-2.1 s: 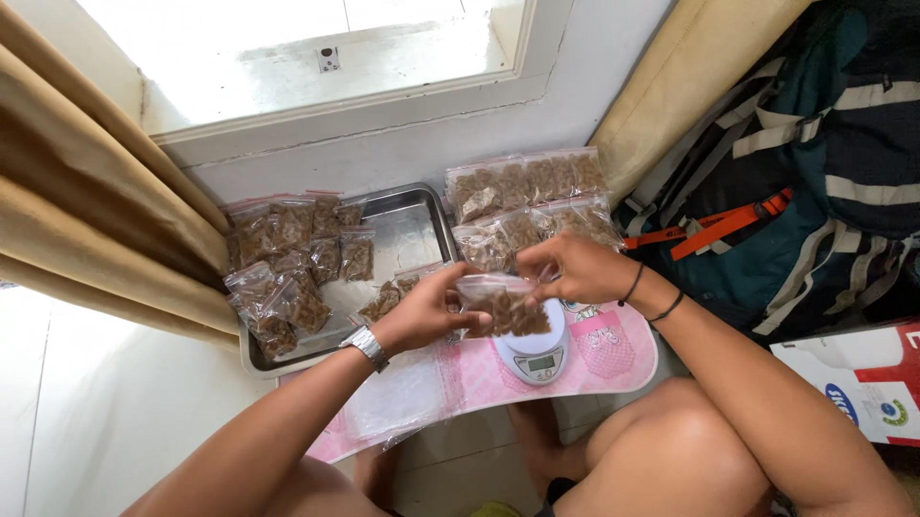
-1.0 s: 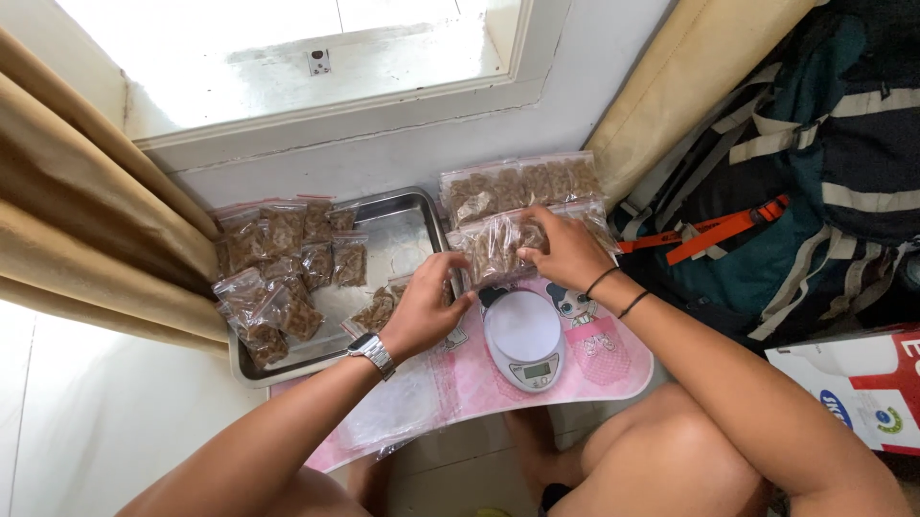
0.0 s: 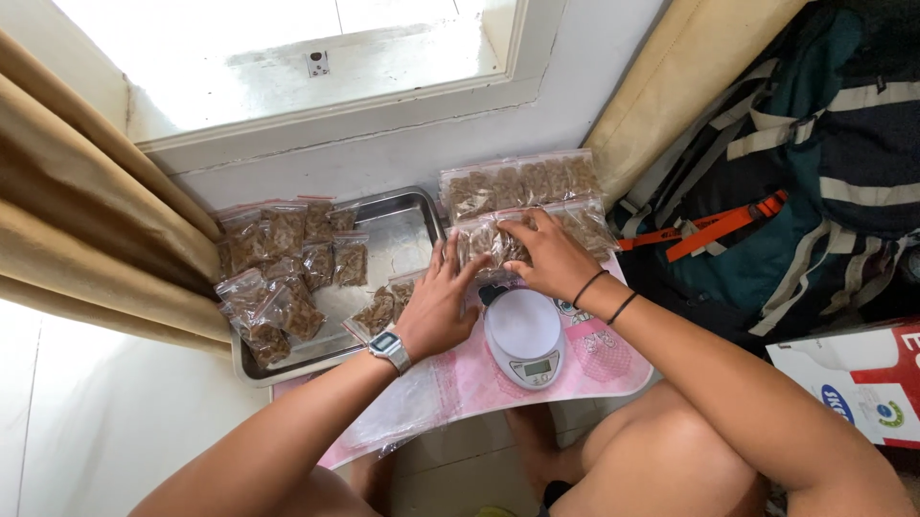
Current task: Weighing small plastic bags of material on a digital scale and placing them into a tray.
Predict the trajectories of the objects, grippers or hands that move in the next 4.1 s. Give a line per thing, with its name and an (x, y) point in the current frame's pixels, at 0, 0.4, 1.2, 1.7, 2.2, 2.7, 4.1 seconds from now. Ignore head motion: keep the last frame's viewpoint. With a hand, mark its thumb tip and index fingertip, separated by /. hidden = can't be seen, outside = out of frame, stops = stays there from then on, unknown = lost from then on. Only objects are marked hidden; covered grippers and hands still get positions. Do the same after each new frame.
large filled zip bag of brown packets: (489, 246) (491, 247) (476, 242) (466, 252) (436, 273) stops
large clear zip bag: hidden hidden hidden hidden hidden (395, 390) (413, 297)
left hand: (477, 311)/(488, 258) (481, 316)/(496, 265) (468, 311)/(483, 265) (455, 313)/(472, 264) (407, 322)/(405, 317) (400, 329)/(397, 320) (397, 305)/(396, 301)
right hand: (506, 267)/(499, 226) (509, 266)/(497, 230) (490, 272)/(479, 241) (484, 268)/(475, 238) (452, 303)/(450, 302) (441, 390)/(418, 377) (431, 262)/(415, 250)

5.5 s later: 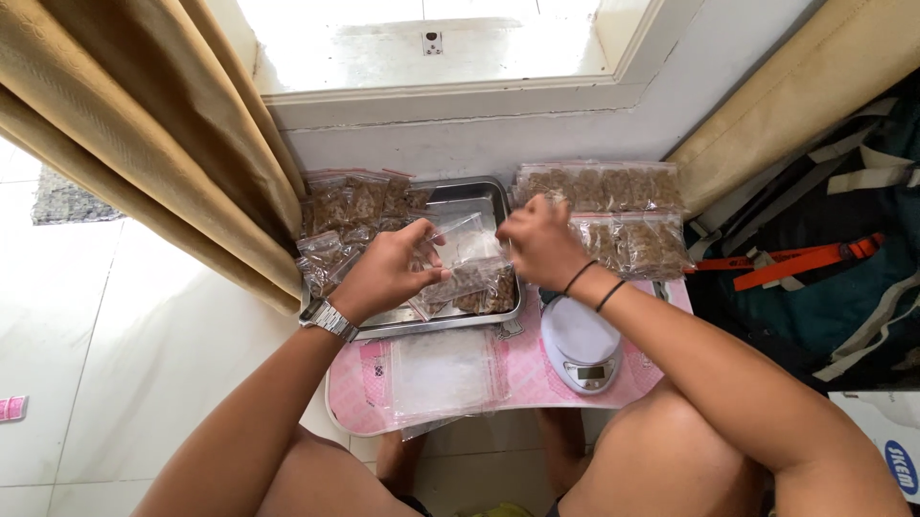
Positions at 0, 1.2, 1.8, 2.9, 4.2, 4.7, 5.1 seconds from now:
small packet of brown material: hidden (524, 221) (500, 249) (485, 267) (477, 270) (479, 269) (557, 305)
left hand: (445, 278)/(443, 247) (450, 271)/(453, 252) (458, 275)/(459, 256) (478, 294)/(470, 278) (483, 298)/(474, 281) (484, 294)/(470, 283) (465, 296)/(459, 290)
right hand: (517, 251)/(508, 246) (526, 224)/(524, 191) (506, 257)/(503, 215) (490, 282)/(475, 232) (489, 281)/(484, 242) (494, 271)/(501, 243) (559, 300)/(552, 293)

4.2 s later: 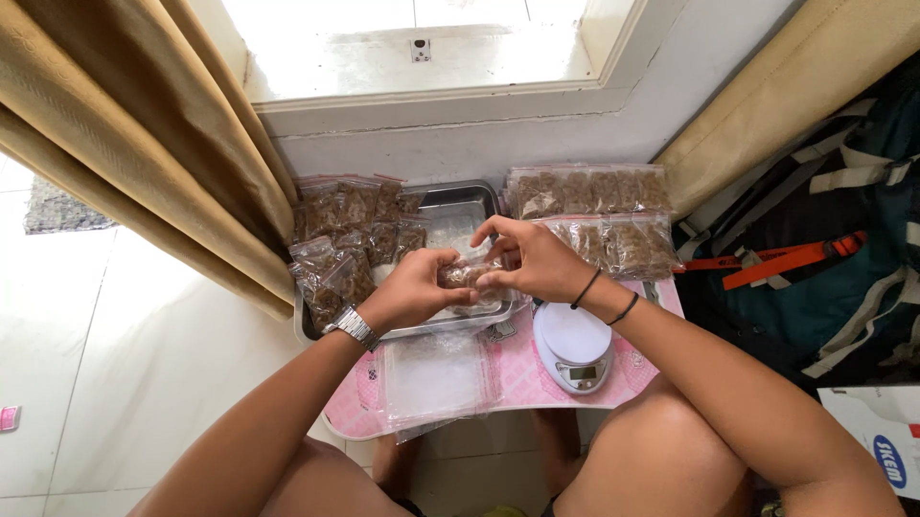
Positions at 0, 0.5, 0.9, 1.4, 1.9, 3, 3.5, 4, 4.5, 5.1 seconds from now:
large clear zip bag: (467, 277) (469, 279) (466, 281) (479, 280) (479, 280) (473, 281) (478, 279) (472, 271) (468, 284) (468, 252)
small packet of brown material: (467, 273) (470, 272) (547, 306) (573, 322) (571, 322) (512, 265) (485, 265) (470, 268) (459, 316) (458, 247)
left hand: (474, 300)/(465, 284) (474, 296)/(462, 285) (456, 299)/(450, 293) (474, 297)/(469, 291) (474, 295)/(469, 290) (474, 300)/(470, 294) (496, 303)/(489, 290) (500, 278)/(496, 255) (499, 284)/(490, 254) (476, 275)/(470, 263)
right hand: (479, 284)/(474, 245) (484, 274)/(491, 245) (549, 301)/(543, 295) (587, 315)/(583, 309) (582, 322)/(572, 300) (536, 274)/(524, 256) (495, 269)/(498, 228) (485, 282)/(470, 220) (485, 288)/(452, 223) (483, 249)/(490, 181)

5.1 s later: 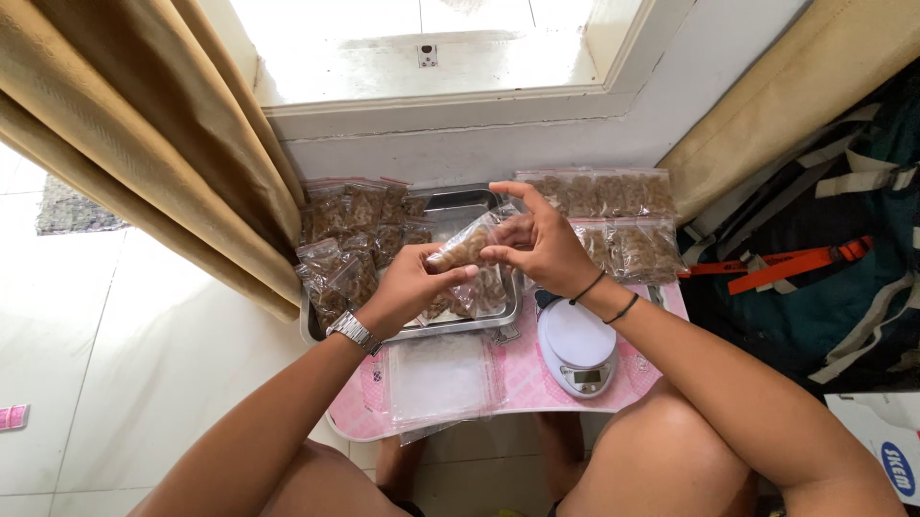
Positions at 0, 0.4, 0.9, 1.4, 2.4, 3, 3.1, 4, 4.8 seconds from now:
large clear zip bag: (471, 254) (456, 232) (449, 227) (448, 225) (462, 220) (471, 232) stops
small packet of brown material: (461, 250) (440, 224) (426, 218) (427, 217) (444, 219) (454, 230) stops
small packet of brown material: (466, 297) (466, 297) (459, 299) (463, 282) (507, 285) (557, 312) (566, 315) (576, 325) (544, 313)
left hand: (479, 278)/(474, 265) (458, 242)/(452, 242) (439, 233)/(438, 234) (443, 232)/(442, 229) (463, 232)/(457, 237) (471, 246)/(464, 243) (473, 247)/(466, 246) stops
right hand: (486, 251)/(493, 184) (521, 197)/(523, 188) (485, 310)/(477, 321) (461, 307)/(453, 292) (495, 310)/(489, 303) (567, 325)/(556, 314) (578, 327)/(558, 312) (596, 324)/(571, 304) (543, 326)/(534, 317)

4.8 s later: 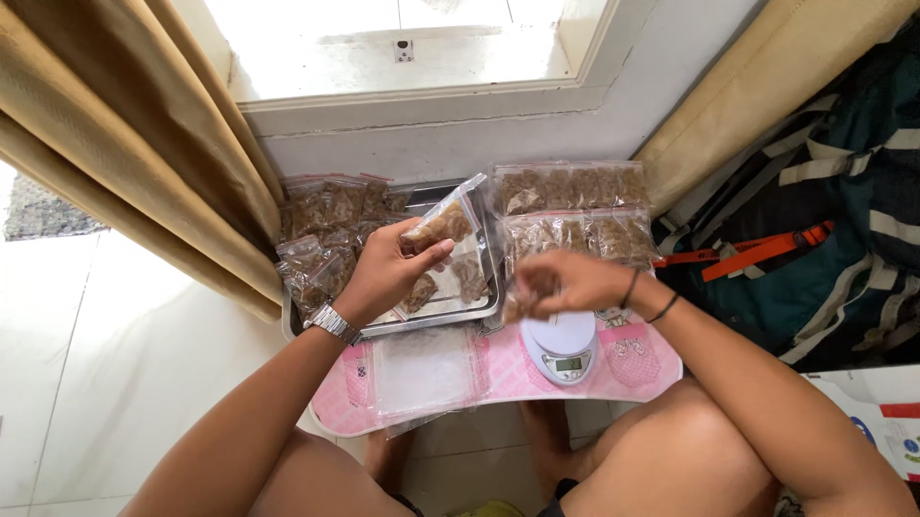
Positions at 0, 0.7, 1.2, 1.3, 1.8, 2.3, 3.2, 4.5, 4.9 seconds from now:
large clear zip bag: (453, 230) (467, 256) (476, 262) (481, 254) (479, 245) (470, 234) (459, 242) (456, 228) (457, 230)
small packet of brown material: (440, 227) (461, 250) (462, 258) (463, 250) (462, 236) (449, 227) (442, 228) (445, 213) (447, 219)
small packet of brown material: (522, 299) (530, 259) (506, 260) (508, 257) (500, 254) (484, 249) (465, 250) (455, 239) (454, 243)
left hand: (453, 246)/(449, 241) (467, 275)/(462, 266) (483, 275)/(485, 259) (478, 257)/(481, 248) (489, 263)/(476, 232) (484, 261)/(455, 221) (477, 258)/(453, 219) (473, 238)/(458, 231) (471, 247)/(465, 237)
right hand: (524, 316)/(515, 307) (546, 261)/(534, 240) (525, 262)/(518, 231) (526, 249)/(525, 217) (509, 235)/(512, 214) (508, 223)/(520, 199) (491, 233)/(501, 216) (484, 222)/(494, 211) (481, 225)/(484, 219)

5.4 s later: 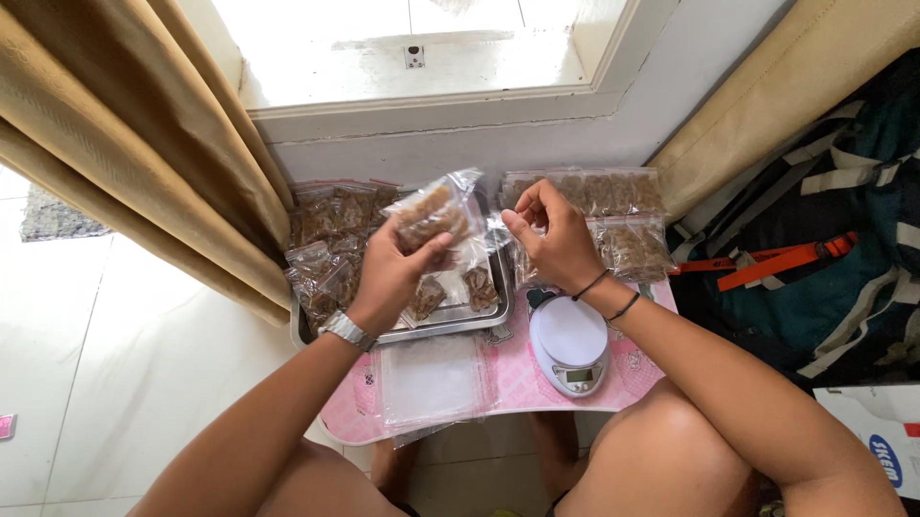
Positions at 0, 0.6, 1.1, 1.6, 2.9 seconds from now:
large clear zip bag: (441, 220) (406, 214) (407, 216) (423, 215) (448, 224)
small packet of brown material: (427, 205) (388, 198) (388, 201) (406, 201) (433, 210)
small packet of brown material: (437, 228) (404, 223) (404, 227) (420, 227) (443, 236)
small packet of brown material: (480, 287) (472, 294) (466, 293) (494, 297) (563, 313)
left hand: (450, 236)/(436, 210) (412, 225)/(402, 208) (411, 228)/(400, 211) (429, 229)/(417, 209) (459, 238)/(446, 217)
right hand: (505, 216)/(521, 212) (475, 297)/(473, 296) (465, 313)/(467, 308) (479, 299)/(474, 299) (568, 316)/(577, 296)

